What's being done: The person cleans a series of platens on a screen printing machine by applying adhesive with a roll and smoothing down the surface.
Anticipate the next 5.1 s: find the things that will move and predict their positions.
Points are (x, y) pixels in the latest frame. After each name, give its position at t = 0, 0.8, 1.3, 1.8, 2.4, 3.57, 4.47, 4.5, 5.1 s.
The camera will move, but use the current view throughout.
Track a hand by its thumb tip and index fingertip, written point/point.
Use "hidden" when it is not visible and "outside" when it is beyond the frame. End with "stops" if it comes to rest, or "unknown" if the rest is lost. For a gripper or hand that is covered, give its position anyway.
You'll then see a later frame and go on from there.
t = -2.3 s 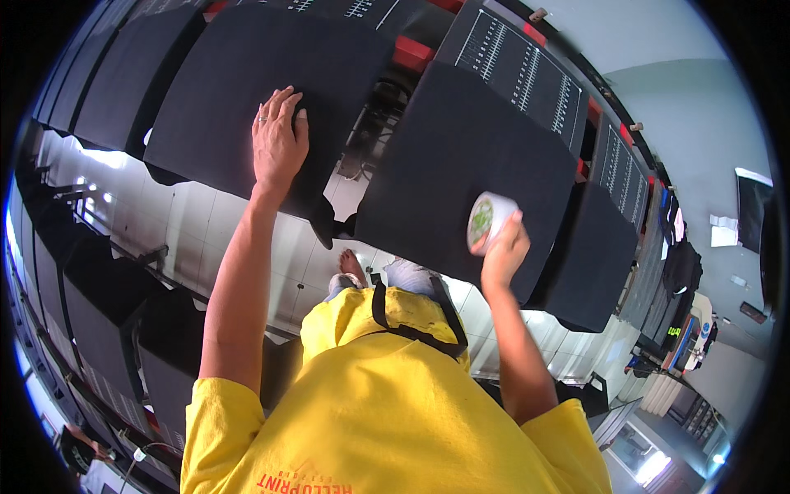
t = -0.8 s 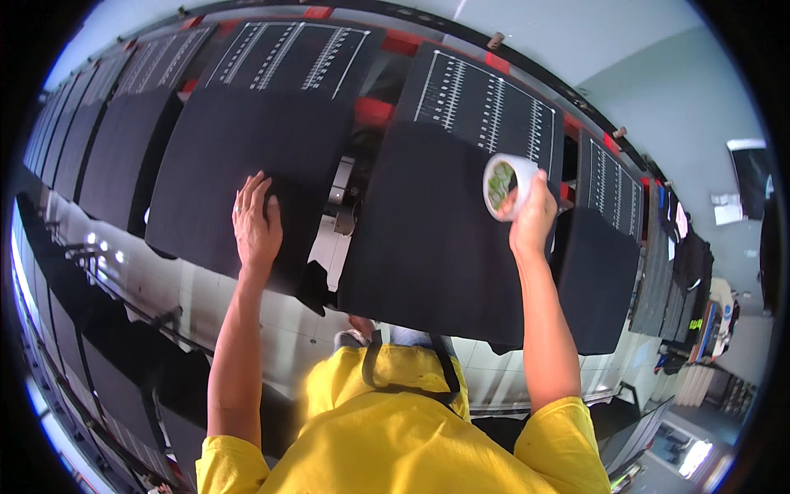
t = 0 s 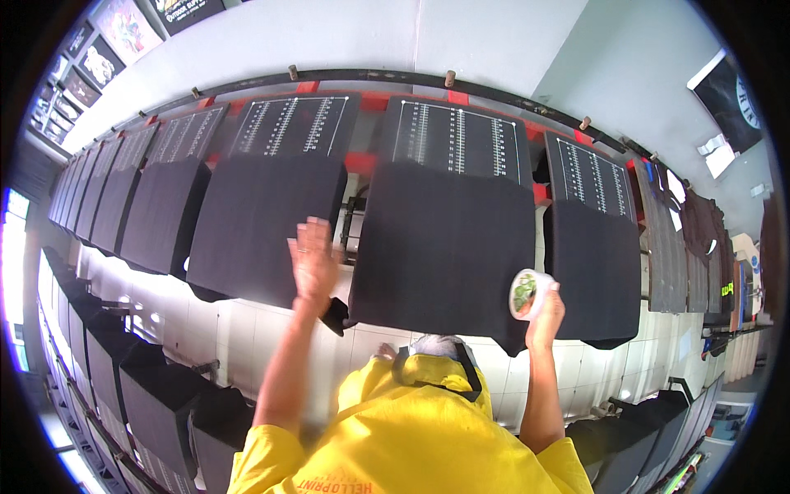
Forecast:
white tape roll with green-printed core: (531, 295) (385, 313) (435, 316) (486, 316) (434, 225) (417, 315) (431, 154) (432, 154) (406, 316)
left hand: (340, 250)/(328, 224) (266, 248)/(255, 236) (263, 249)/(253, 235) (266, 245)/(254, 232) (270, 251)/(253, 233) (244, 217)/(235, 203) unknown
right hand: (553, 286)/(534, 290) (379, 309)/(395, 317) (433, 311)/(445, 320) (497, 298)/(487, 308) (435, 209)/(434, 225) (424, 302)/(420, 310) (438, 133)/(433, 150) (439, 133)/(433, 150) (415, 302)/(412, 311)

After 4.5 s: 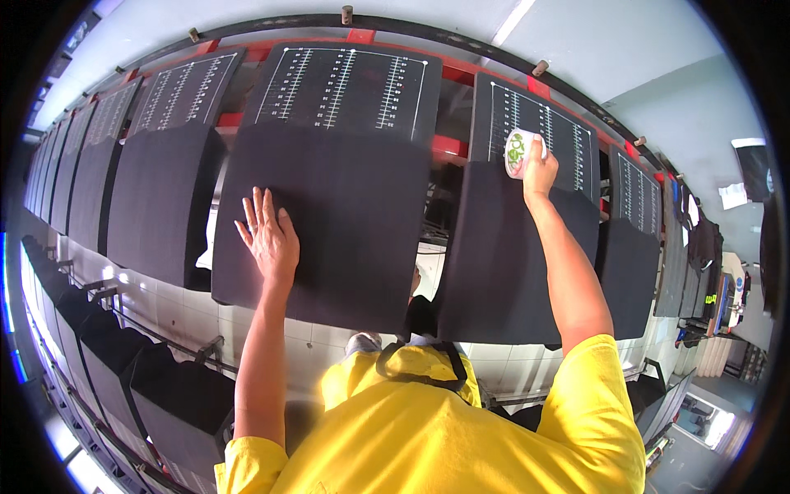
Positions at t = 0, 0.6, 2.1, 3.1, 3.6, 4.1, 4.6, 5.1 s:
white tape roll with green-printed core: (523, 154) (489, 328) (482, 326) (501, 172) (467, 330) (478, 243) (490, 161) (479, 197)
right hand: (538, 135)/(523, 149) (505, 318)/(492, 320) (498, 316)/(483, 321) (519, 152)/(501, 165) (485, 323)/(471, 325) (495, 228)/(480, 237) (507, 140)/(489, 155) (494, 188)/(479, 198)

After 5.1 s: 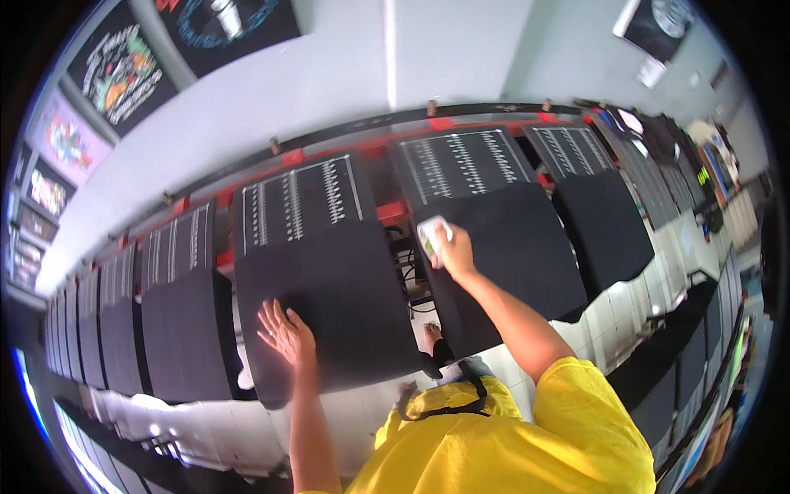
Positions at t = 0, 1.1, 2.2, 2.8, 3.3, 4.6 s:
white tape roll with green-printed core: (433, 237) (576, 292) (508, 173) (522, 181) (541, 287) (536, 297)
left hand: (289, 312)/(274, 300) (452, 278)/(439, 253) (463, 272)/(448, 246) (510, 352)/(514, 326) (329, 348)/(313, 337) (329, 345)/(312, 338)
right hand: (439, 224)/(435, 238) (584, 280)/(572, 287) (509, 155)/(504, 170) (521, 164)/(513, 177) (542, 272)/(536, 280) (541, 285)/(536, 296)

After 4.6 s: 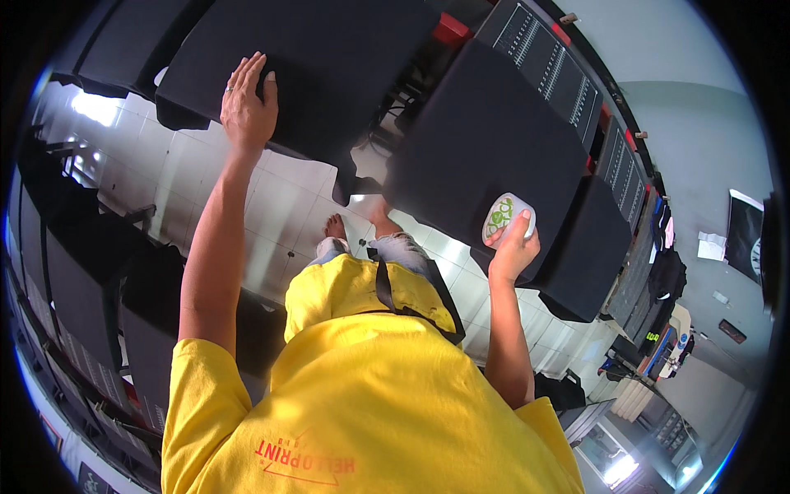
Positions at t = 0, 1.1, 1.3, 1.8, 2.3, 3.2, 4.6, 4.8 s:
white tape roll with green-printed core: (507, 221) (523, 181) (539, 145) (547, 124) (539, 150) (479, 219) (521, 274) (523, 327)
left hand: (269, 76)/(260, 58) (259, 84)/(259, 62) (256, 88)/(257, 66) (260, 82)/(260, 61) (258, 86)/(257, 65) (264, 83)/(259, 60) (255, 79)/(250, 58) (257, 79)/(250, 58)
right hand: (526, 215)/(506, 221) (542, 169)/(524, 182) (557, 134)/(540, 148) (567, 113)/(548, 126) (559, 142)/(540, 153) (479, 222)/(477, 230) (523, 276)/(520, 285) (527, 317)/(521, 324)

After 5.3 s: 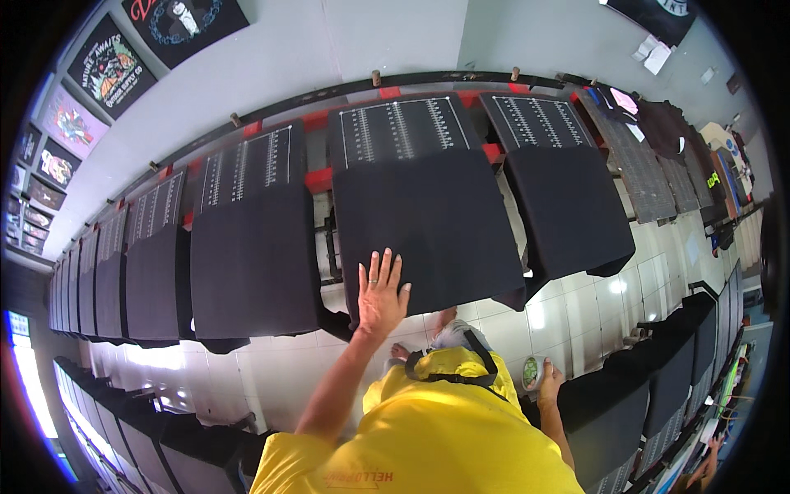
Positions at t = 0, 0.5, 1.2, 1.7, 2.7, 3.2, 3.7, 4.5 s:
white tape roll with green-printed core: (535, 374) (591, 285) (594, 230) (593, 232) (593, 230) (529, 217) (431, 286) (411, 235)
left hand: (403, 286)/(392, 258) (421, 250)/(399, 226) (429, 232)/(403, 217) (406, 192)/(381, 180) (448, 227)/(424, 209) (536, 233)/(523, 230) (412, 280)/(415, 291) (392, 228)/(392, 235)
right hand: (549, 356)/(540, 365) (605, 276)/(591, 281) (603, 221)/(591, 229) (603, 223)/(592, 231) (606, 221)/(593, 229) (543, 232)/(531, 232) (578, 210)/(575, 211) (595, 224)/(594, 225)

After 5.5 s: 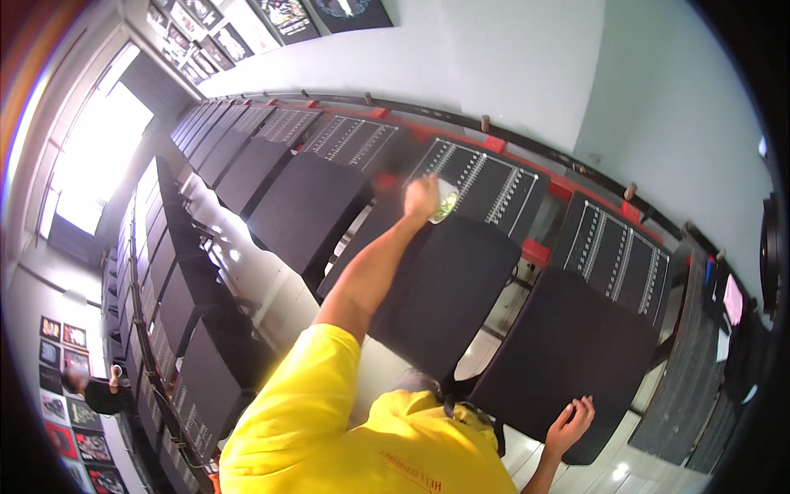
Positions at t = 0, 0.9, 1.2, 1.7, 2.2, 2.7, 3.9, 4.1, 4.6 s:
white tape roll with green-printed core: (442, 200) (341, 265) (304, 338) (383, 285) (335, 392) (395, 296) (437, 352) (400, 412) (440, 339)
left hand: (434, 177)/(433, 188) (328, 241)/(329, 250) (300, 309)/(298, 316) (364, 263)/(366, 271) (328, 363)/(325, 369) (377, 278)/(378, 280) (424, 335)/(424, 337) (397, 391)/(392, 400) (426, 316)/(425, 329)

